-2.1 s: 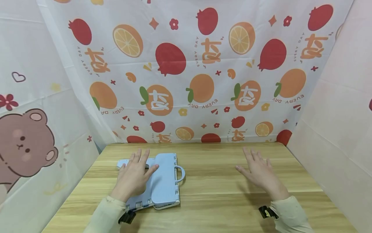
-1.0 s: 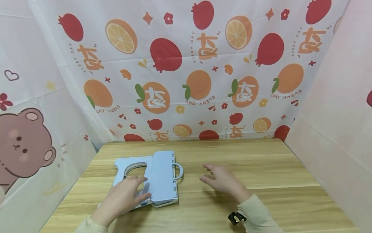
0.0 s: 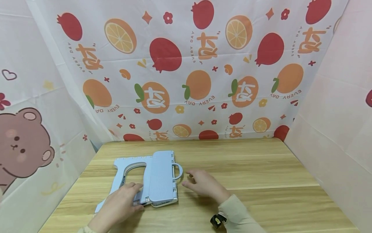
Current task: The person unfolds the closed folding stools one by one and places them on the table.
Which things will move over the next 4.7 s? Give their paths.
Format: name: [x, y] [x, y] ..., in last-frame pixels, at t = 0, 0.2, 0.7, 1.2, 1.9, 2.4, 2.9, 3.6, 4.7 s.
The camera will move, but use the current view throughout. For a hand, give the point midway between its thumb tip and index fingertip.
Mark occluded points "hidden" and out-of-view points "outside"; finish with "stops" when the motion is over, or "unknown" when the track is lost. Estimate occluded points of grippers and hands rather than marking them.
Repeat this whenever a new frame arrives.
light blue folding stool: [148, 179] [148, 179] [154, 179] [171, 177] [183, 174] [190, 167] [194, 160] stops
left hand: [133, 199] [132, 201] [138, 204] [157, 201] [171, 194] [178, 191] [181, 187] [183, 185] [186, 184]
right hand: [174, 179] [171, 182] [174, 186] [188, 185] [200, 181] [207, 168] [208, 157] [205, 150] [194, 150]

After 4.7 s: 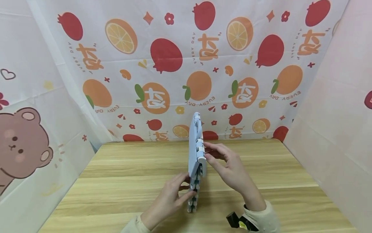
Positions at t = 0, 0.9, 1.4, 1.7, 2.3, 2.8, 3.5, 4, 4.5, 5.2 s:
left hand: [187, 184] [187, 184] [186, 188] [186, 189] [184, 189] [181, 189] [176, 189] [175, 190] [172, 188] [171, 188]
right hand: [195, 151] [189, 175] [185, 181] [185, 181] [190, 180] [195, 181] [201, 180] [206, 179] [208, 180] [211, 180]

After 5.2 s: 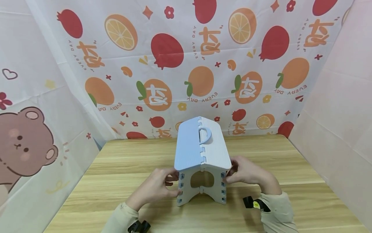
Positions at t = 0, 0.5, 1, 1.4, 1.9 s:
left hand: [174, 185] [174, 183] [162, 151] [174, 141] [178, 143]
right hand: [213, 177] [214, 176] [220, 150] [207, 139] [202, 140]

